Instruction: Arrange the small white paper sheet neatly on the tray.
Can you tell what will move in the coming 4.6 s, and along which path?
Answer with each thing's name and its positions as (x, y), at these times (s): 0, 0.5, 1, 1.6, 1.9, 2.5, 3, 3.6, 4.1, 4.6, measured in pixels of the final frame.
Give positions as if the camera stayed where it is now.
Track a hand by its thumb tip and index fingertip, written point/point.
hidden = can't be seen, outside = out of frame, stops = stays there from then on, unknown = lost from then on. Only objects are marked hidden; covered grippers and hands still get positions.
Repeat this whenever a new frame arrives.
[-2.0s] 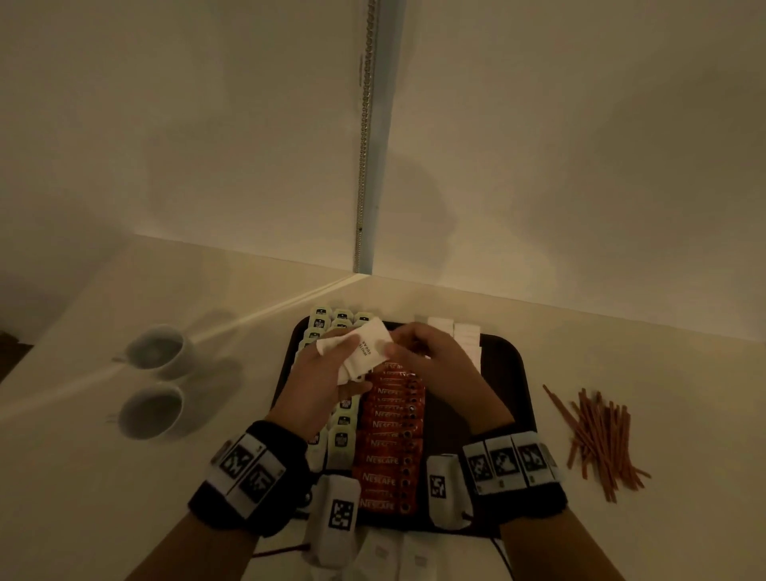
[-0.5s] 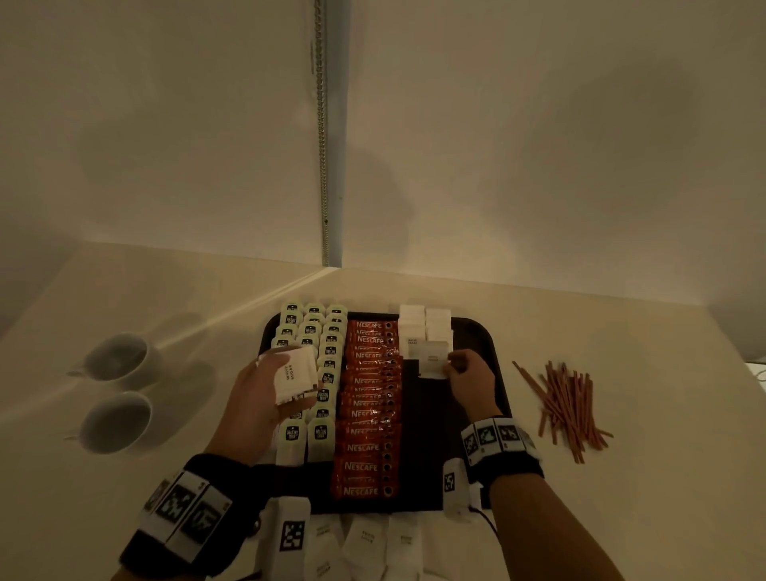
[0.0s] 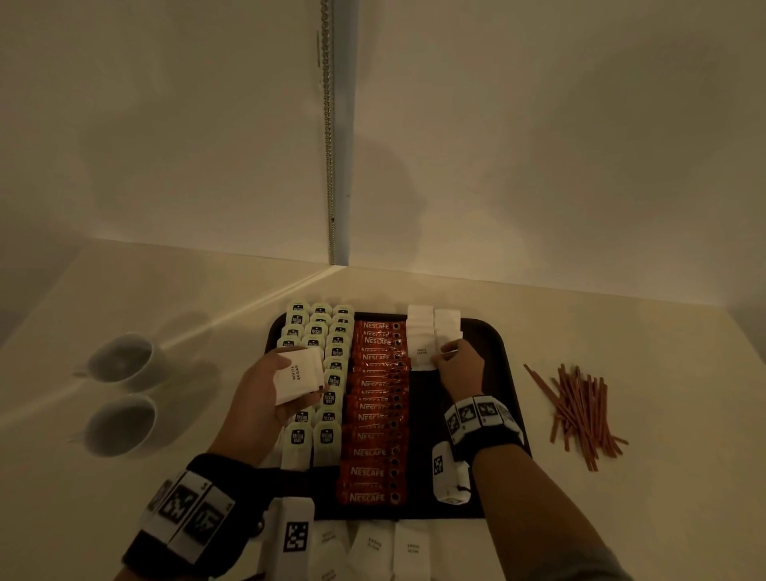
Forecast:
white sugar packet: hidden (331, 355) (349, 329) (462, 339) (450, 356) stops
small stack of white sugar packets: (298, 375) (308, 350) (303, 336) (307, 356) (310, 352) (327, 343) (360, 349) (434, 364) (421, 359) (420, 363)
left hand: (289, 359)/(307, 350) (325, 335)/(337, 336) (333, 330)/(333, 322) (304, 349)/(313, 335) (308, 347)/(316, 330) (330, 345)/(335, 330) (339, 336)/(348, 333) (194, 458)/(213, 452) (105, 518)/(128, 507) (82, 569)/(106, 558)
right hand: (436, 359)/(444, 352) (343, 339)/(341, 332) (360, 351)/(357, 343) (473, 347)/(470, 341) (463, 361)/(467, 356) (427, 329)/(428, 331) (371, 357)/(365, 350) (445, 371)/(449, 365) (433, 365)/(442, 361) (400, 536)/(399, 502)

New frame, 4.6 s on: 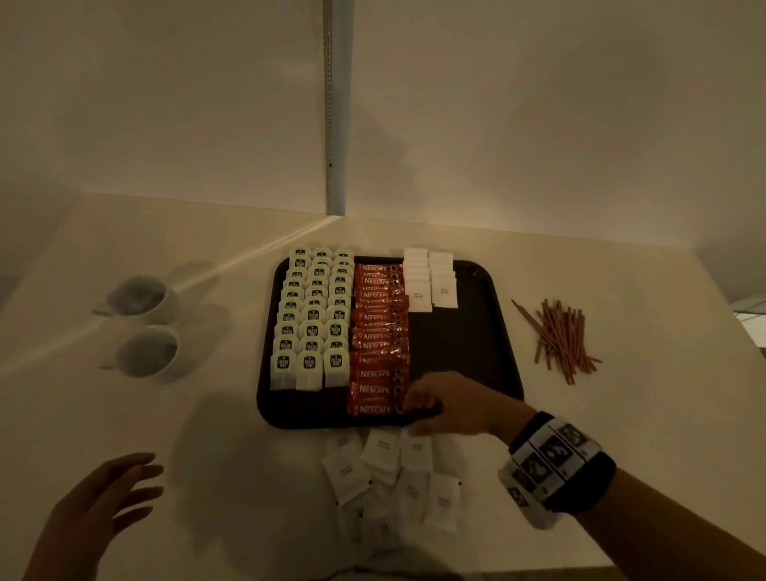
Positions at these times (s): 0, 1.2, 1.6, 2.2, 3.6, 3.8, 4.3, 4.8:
bunch of white sugar packets: (442, 501) (425, 491) (435, 481) (444, 396) (354, 255) (361, 256) (345, 274) (343, 273)
white sugar packet: hidden hidden hidden hidden (405, 273) (404, 269) (464, 274) (448, 292)
right hand: (409, 429)/(405, 406) (406, 507)/(436, 440) (421, 491)/(438, 449) (429, 399)/(422, 365) (415, 289)/(409, 286) (408, 291)/(403, 284) (470, 289)/(472, 285) (460, 304)/(462, 304)

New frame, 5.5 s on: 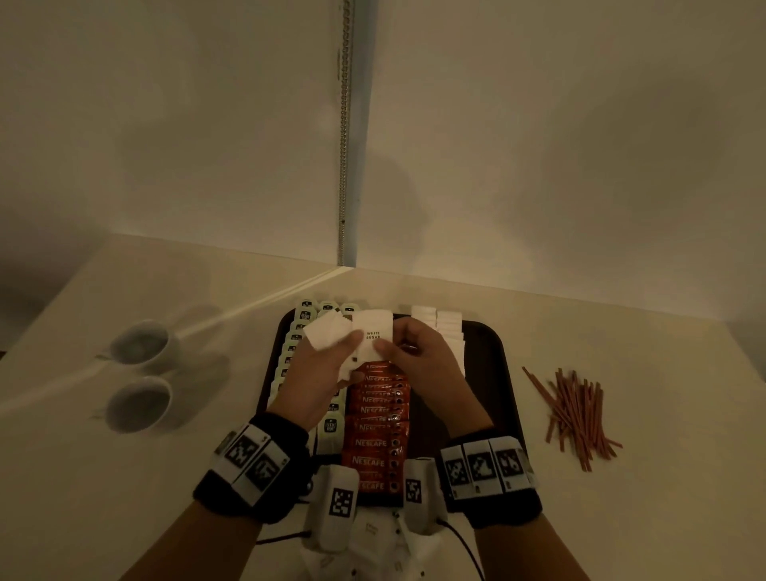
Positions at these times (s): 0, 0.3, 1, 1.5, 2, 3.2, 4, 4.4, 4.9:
bunch of white sugar packets: (330, 334) (323, 351) (320, 348) (336, 340) (333, 331) (333, 345) (322, 341) (327, 342) (314, 357)
white sugar packet: (372, 334) (441, 333) (426, 367) hidden hidden (422, 369) stops
white sugar packet: hidden hidden hidden hidden (373, 322) (449, 369) stops
white sugar packet: hidden hidden hidden hidden hidden hidden (385, 324) (365, 326) (443, 355)
left hand: (359, 331)/(358, 320) (323, 337)/(340, 325) (320, 346)/(333, 326) (338, 333)/(344, 322) (356, 336)/(350, 315) (325, 328)/(336, 314) (352, 333)/(351, 327) (357, 342)/(353, 328) (308, 334)/(323, 329)
right hand: (376, 340)/(381, 338) (448, 346)/(444, 335) (436, 372)/(440, 368) (392, 325)/(389, 329) (384, 324)/(383, 308) (466, 374)/(469, 375) (384, 314)/(377, 307) (377, 333)/(376, 324) (454, 360)/(456, 352)

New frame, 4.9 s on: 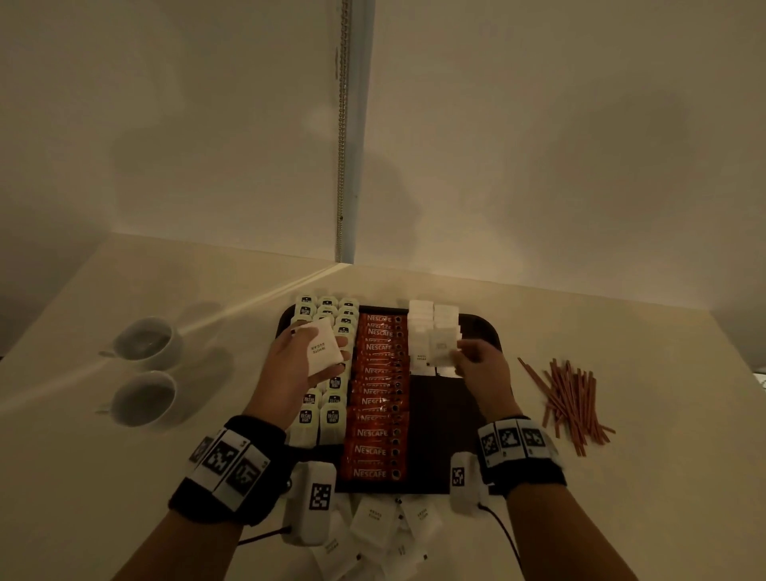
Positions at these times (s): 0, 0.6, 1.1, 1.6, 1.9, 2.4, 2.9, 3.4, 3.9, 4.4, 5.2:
bunch of white sugar packets: (320, 347) (319, 345) (349, 324) (373, 318) (409, 312) (458, 371) (452, 370) stops
white sugar packet: (443, 346) (422, 365) stops
bunch of white sugar packets: hidden hidden hidden hidden hidden (381, 520) (381, 520) (385, 532) (391, 544) (382, 535) (400, 509)
left hand: (313, 326)/(327, 320) (308, 323)/(327, 321) (338, 316)/(343, 312) (360, 331)/(360, 323) (354, 334)/(354, 325) (191, 438)/(208, 434) (133, 492)/(156, 490) (99, 564)/(120, 563) outside outside (101, 545)/(125, 544)
right hand: (454, 351)/(456, 344) (435, 370)/(441, 368) (352, 341)/(355, 334) (374, 313)/(378, 292) (416, 322)/(416, 316) (470, 375)/(470, 371) (461, 371)/(472, 369) outside/(359, 504) outside/(373, 518) outside/(360, 514) (403, 532)/(383, 497)

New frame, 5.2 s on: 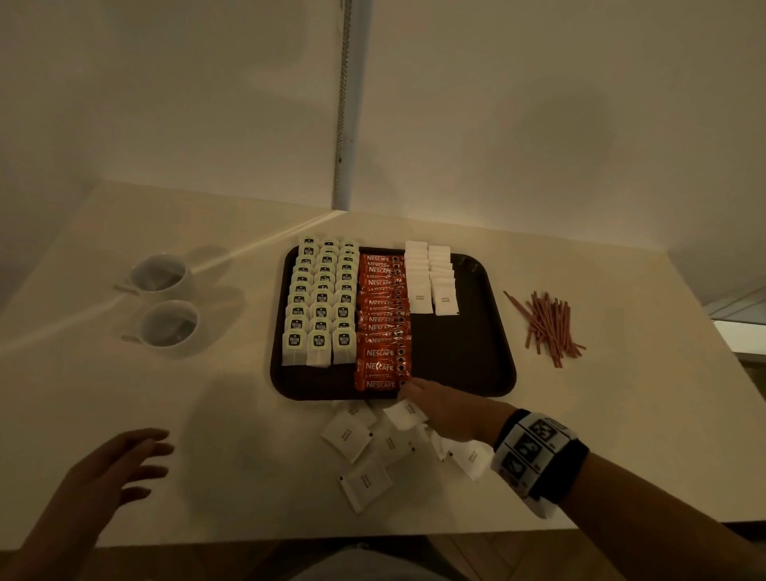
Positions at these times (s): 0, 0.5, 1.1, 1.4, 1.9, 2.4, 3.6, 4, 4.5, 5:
bunch of white sugar packets: (406, 416) (425, 367) (379, 275) (374, 283) (371, 277) (366, 273) (338, 287) (341, 276) (347, 268) (329, 274)
white sugar packet: hidden hidden hidden (384, 251) (407, 231) (402, 244) (421, 308) stops
white sugar packet: hidden hidden hidden hidden hidden hidden hidden (367, 253) (395, 242) (448, 307)
left hand: (149, 440)/(170, 439) (289, 340)/(291, 335) (361, 224)/(400, 231) (375, 240)/(378, 244) (393, 249)/(395, 239) (386, 255)/(389, 241) (347, 262)/(351, 250) (363, 247)/(363, 240) (376, 252)/(377, 245) (345, 248)/(355, 249)
right hand: (413, 424)/(393, 400) (431, 348)/(419, 343) (371, 273)/(379, 235) (394, 266)/(389, 230) (410, 248)/(408, 243) (418, 247)/(409, 244) (434, 312)/(439, 310) (380, 258)/(373, 265) (405, 256)/(397, 249) (462, 311)/(458, 312)

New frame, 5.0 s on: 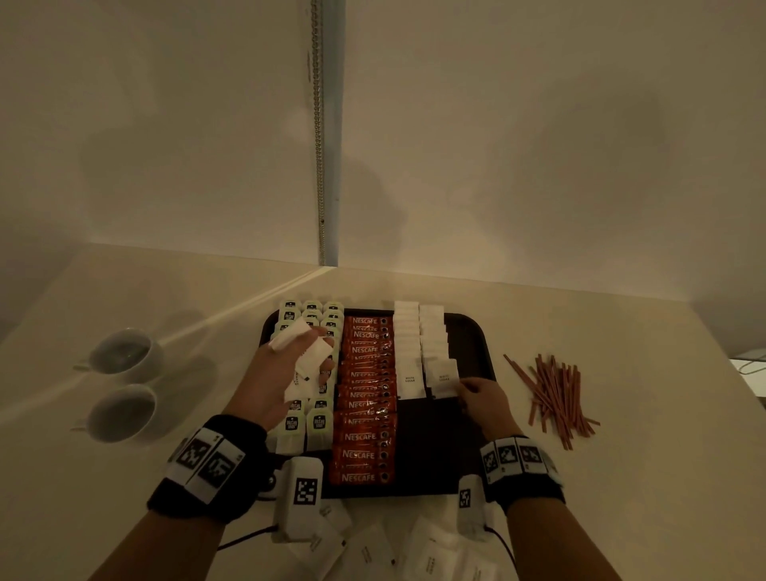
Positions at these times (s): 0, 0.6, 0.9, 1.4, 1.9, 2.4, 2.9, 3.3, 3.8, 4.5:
bunch of white sugar packets: (303, 353) (307, 359) (325, 362) (309, 338) (291, 358) (293, 363) (312, 338) (300, 332) (320, 348) (314, 353)
white sugar packet: hidden hidden (339, 343) (340, 340) (422, 376) (412, 396) stops
white sugar packet: hidden hidden hidden hidden hidden hidden (320, 358) (348, 326) (360, 346) (440, 350)
left hand: (314, 332)/(326, 333) (302, 339)/(327, 333) (334, 338)/(343, 330) (342, 338)/(334, 320) (302, 322)/(316, 325) (290, 320)/(313, 330) (309, 317)/(330, 309) (335, 335)/(335, 314) (359, 361)/(357, 341) (309, 337)/(322, 329)
right hand: (456, 383)/(453, 382) (450, 387)/(459, 391) (361, 343)/(362, 339) (353, 348)/(350, 340) (432, 383)/(433, 377) (424, 399)/(429, 394) (337, 350)/(346, 350) (361, 341)/(364, 344) (372, 319)/(371, 315) (451, 358)/(447, 346)

